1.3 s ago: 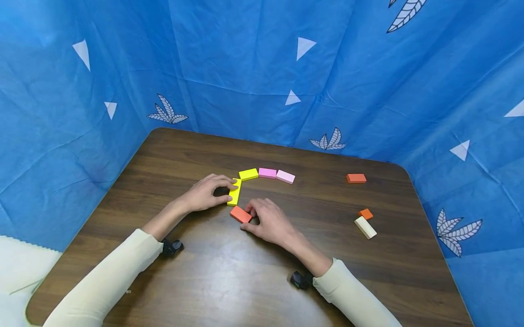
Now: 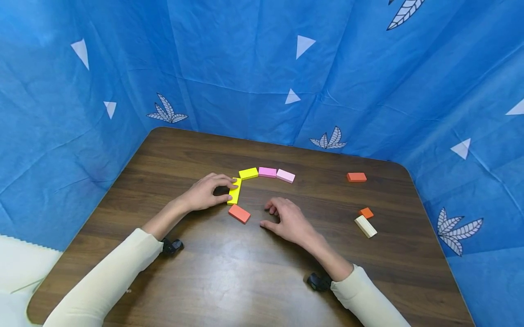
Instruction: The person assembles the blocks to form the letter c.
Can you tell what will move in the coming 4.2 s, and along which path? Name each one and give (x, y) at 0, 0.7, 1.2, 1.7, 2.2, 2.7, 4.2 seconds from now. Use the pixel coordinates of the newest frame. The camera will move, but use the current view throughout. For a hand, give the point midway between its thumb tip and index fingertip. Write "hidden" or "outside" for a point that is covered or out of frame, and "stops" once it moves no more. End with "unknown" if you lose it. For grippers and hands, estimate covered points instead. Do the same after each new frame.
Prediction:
cream rectangular block: (366, 226) (366, 226) (366, 226) (366, 226) (365, 227) (357, 226) (319, 223)
right hand: (262, 219) (307, 224) (354, 228) (369, 232) (370, 234) (362, 232) (323, 229)

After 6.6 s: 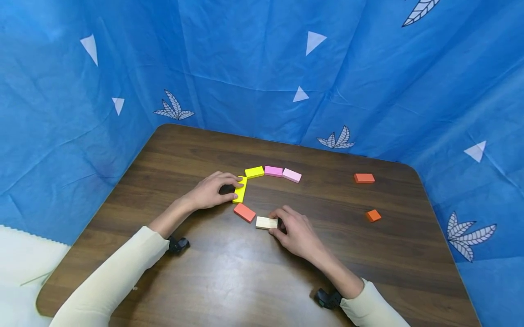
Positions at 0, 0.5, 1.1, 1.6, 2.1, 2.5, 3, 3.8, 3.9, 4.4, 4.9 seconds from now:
coral rectangular block: (364, 178) (364, 178) (364, 178) (364, 178) (364, 178) (364, 178) (365, 179) (364, 180) (363, 180) (354, 187) (344, 194)
right hand: (268, 228) (267, 227) (266, 227) (272, 225) (320, 202) (349, 189) (365, 177) (368, 181) (367, 181) (357, 188) (347, 195)

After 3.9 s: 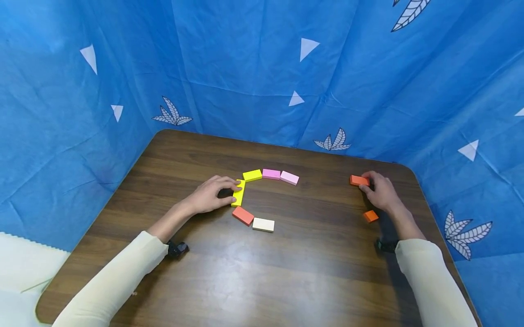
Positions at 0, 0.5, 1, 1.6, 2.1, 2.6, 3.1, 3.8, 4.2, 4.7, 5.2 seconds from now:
coral rectangular block: (359, 181) (350, 188) (341, 194) (332, 200) (324, 207) (315, 213) (308, 217) (295, 224) (290, 225) (287, 225) (286, 225)
right hand: (363, 182) (353, 188) (344, 196) (334, 203) (325, 209) (316, 216) (309, 220) (296, 227) (292, 228) (287, 229) (286, 229)

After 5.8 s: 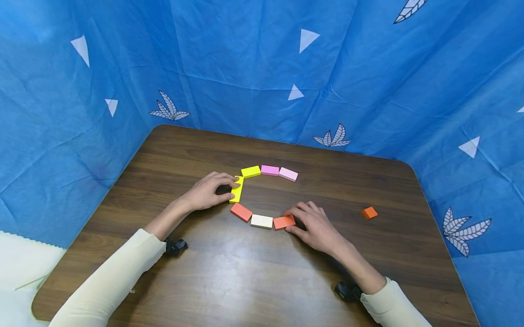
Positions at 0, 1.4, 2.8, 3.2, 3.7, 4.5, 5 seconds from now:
small orange square block: (370, 213) (370, 213) (370, 213) (365, 213) (354, 214) (332, 216) (317, 218)
right hand: (284, 226) (335, 218) (369, 216) (364, 215) (353, 217) (330, 220) (314, 222)

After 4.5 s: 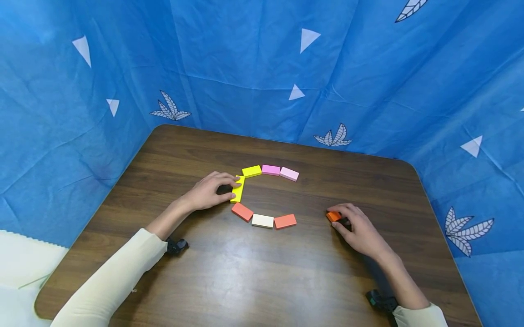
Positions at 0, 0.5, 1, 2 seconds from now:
small orange square block: (333, 216) (318, 218) (305, 217) (299, 214)
right hand: (331, 220) (315, 222) (303, 220) (296, 219)

